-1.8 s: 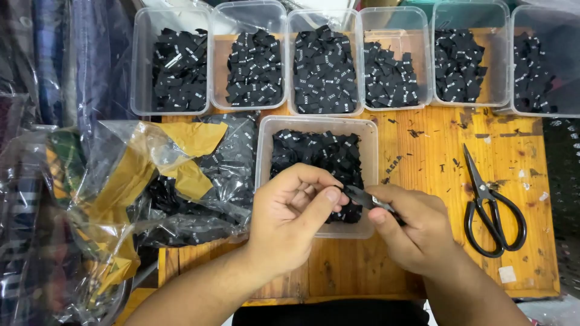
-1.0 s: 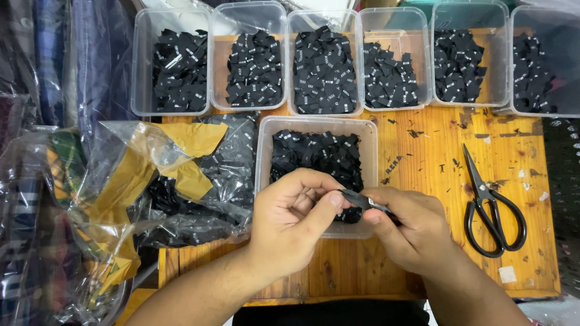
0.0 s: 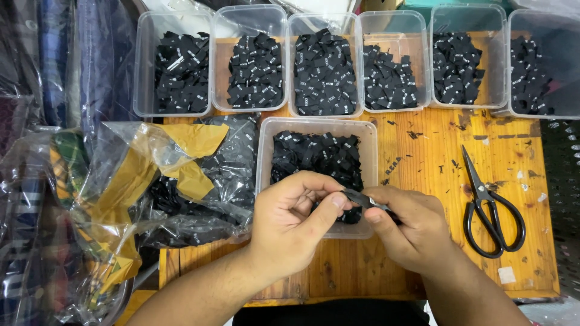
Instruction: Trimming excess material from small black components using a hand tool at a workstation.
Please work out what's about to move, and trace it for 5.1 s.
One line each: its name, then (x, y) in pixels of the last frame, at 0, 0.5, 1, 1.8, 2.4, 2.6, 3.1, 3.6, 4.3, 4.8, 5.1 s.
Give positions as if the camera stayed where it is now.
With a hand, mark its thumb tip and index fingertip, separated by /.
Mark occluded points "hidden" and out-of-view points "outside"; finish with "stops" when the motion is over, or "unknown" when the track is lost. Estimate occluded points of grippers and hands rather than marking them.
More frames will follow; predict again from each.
small black thread snips: (370, 203) (393, 198) (406, 186) (444, 115) (439, 121) (439, 130) (434, 136) (424, 154) (385, 193) (402, 193) (413, 188)
small black fabric size label: (344, 194) (363, 207) (367, 203) hidden hidden hidden hidden hidden hidden hidden hidden
small black fabric size label: hidden hidden hidden hidden hidden hidden hidden hidden (356, 169) (369, 184) (377, 196)
left hand: (342, 198)/(342, 193) (361, 214)/(361, 187) (344, 201)/(357, 182) (343, 197)/(347, 189) (330, 197)/(343, 192) (312, 193)/(322, 201) (344, 188)/(342, 183) (344, 184)/(340, 186) (345, 169)/(353, 161) (363, 195)/(367, 165) (370, 207)/(373, 178)
right hand: (370, 213)/(357, 196) (379, 210)/(369, 200) (384, 192)/(383, 204) (424, 108)/(418, 116) (423, 122)/(418, 105) (423, 127)/(418, 111) (416, 134)/(411, 118) (405, 153)/(400, 137) (365, 187)/(363, 172) (375, 186)/(374, 162) (395, 194)/(383, 184)

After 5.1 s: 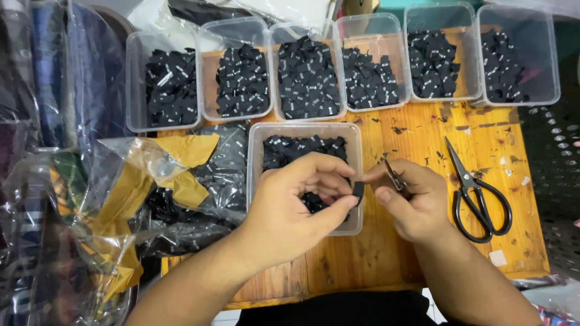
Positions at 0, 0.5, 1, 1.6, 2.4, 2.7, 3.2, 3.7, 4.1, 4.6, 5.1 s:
small black thread snips: (396, 180) (397, 188) (395, 188) (398, 190) (375, 188) (369, 193) (366, 197) stops
small black fabric size label: (358, 190) (363, 200) (361, 204) (363, 191) (347, 185) (348, 185) stops
left hand: (353, 201)/(353, 174) (357, 209)/(360, 183) (356, 200)/(360, 182) (359, 196)/(364, 194) (343, 187)/(350, 188) (345, 187)/(353, 187) (343, 188)/(347, 193) (345, 188)/(350, 191) stops
right hand: (379, 187)/(368, 179) (370, 197)/(371, 197) (370, 198)/(371, 199) (371, 195)/(371, 194) (384, 199)/(357, 190) (377, 200)/(352, 198) (372, 208)/(355, 203) (367, 212)/(355, 201) stops

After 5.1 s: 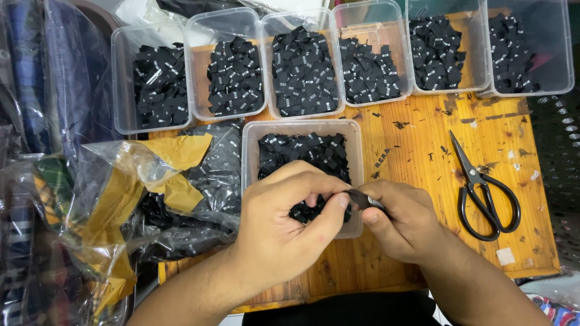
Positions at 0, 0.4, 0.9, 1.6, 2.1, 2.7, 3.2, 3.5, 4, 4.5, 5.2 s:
small black thread snips: (367, 200) (368, 199) (377, 189) (381, 190) (396, 192) (387, 194) (389, 190) (395, 191) (394, 189) (396, 188) (394, 184)
small black fabric size label: (348, 192) (349, 192) (348, 179) (350, 183) (361, 188) (355, 195) (357, 195) (359, 200) (347, 192) (354, 192) (359, 195)
left hand: (343, 193)/(349, 194) (343, 192)/(351, 194) (330, 188)/(351, 186) (339, 192)/(352, 188) (347, 204)/(362, 188) (343, 200)/(361, 168) (345, 199)/(347, 200) (345, 204)/(348, 205) (341, 197)/(334, 197) (347, 195)/(338, 196) (354, 199)/(357, 199)
right hand: (367, 215)/(354, 204) (370, 211)/(355, 205) (382, 203)/(365, 199) (386, 205)/(368, 197) (377, 207)/(366, 196) (364, 204)/(368, 203) (366, 201)/(363, 194) (368, 200)/(368, 198) (376, 200)/(367, 188) (372, 199)/(368, 189) (366, 193)/(367, 196)

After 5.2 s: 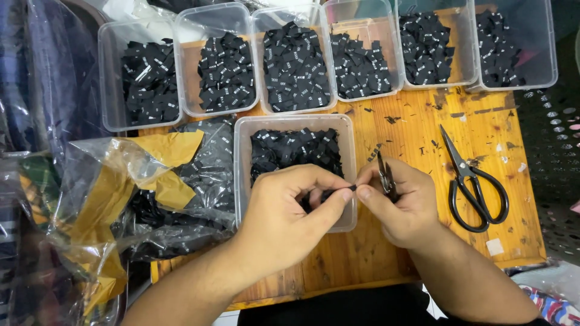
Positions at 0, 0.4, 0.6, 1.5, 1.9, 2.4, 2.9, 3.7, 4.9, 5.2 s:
small black thread snips: (386, 177) (383, 173) (363, 183) (360, 189) stops
small black fabric size label: (352, 188) (346, 182) (338, 174) (347, 182) stops
left hand: (346, 192)/(349, 192) (343, 187)/(341, 189) (334, 178)/(333, 178) (344, 188)/(344, 183) stops
right hand: (359, 186)/(359, 190) (371, 187)/(359, 182) (373, 193)/(346, 191) (366, 203)/(347, 196) (365, 204)/(349, 199) (364, 201)/(348, 197) (366, 203)/(350, 200) (365, 204)/(350, 198) (365, 203)/(349, 194) (366, 204)/(349, 193)

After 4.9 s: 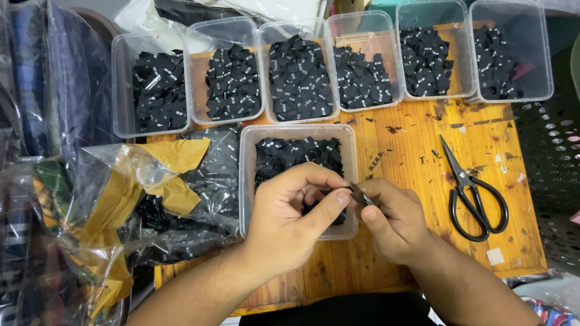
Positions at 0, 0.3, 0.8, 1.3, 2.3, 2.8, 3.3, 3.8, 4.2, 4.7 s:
small black thread snips: (362, 197) (362, 197) (362, 198) (362, 199) (361, 199) (361, 199) (362, 199) (370, 193) (390, 179) (403, 175)
left hand: (347, 194)/(348, 190) (348, 194)/(347, 192) (349, 195)/(350, 192) (351, 196)/(351, 194) (353, 197)/(353, 196) (354, 198)/(352, 196) (352, 197)/(354, 192) (347, 192)/(352, 190) (351, 197)/(359, 180) (335, 200)/(356, 179)
right hand: (368, 210)/(351, 201) (369, 212)/(351, 200) (368, 210)/(350, 204) (368, 214)/(350, 203) (366, 212)/(350, 203) (368, 211)/(351, 204) (371, 208)/(355, 212) (381, 198)/(358, 213) (379, 197)/(363, 186) (378, 187)/(374, 193)

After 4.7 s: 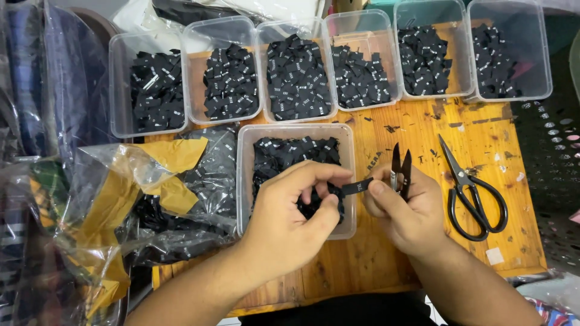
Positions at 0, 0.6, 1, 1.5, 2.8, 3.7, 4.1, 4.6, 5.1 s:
small black thread snips: (400, 174) (405, 173) (534, 123) (544, 90) (371, 168) (377, 173) (370, 178) (368, 179) (378, 184)
left hand: (331, 198)/(352, 177) (340, 206)/(348, 200) (379, 271)/(378, 272) (361, 297)/(360, 264) (268, 180)/(271, 207) (291, 205)/(300, 210) (312, 220)/(315, 212) (302, 197)/(303, 198) (315, 199)/(316, 190)
right hand: (375, 185)/(371, 191) (378, 183)/(376, 187) (491, 119)/(490, 128) (524, 87)/(518, 98) (351, 178)/(363, 156) (358, 180)/(363, 155) (356, 185)/(357, 160) (353, 187)/(357, 161) (358, 189)/(356, 170)

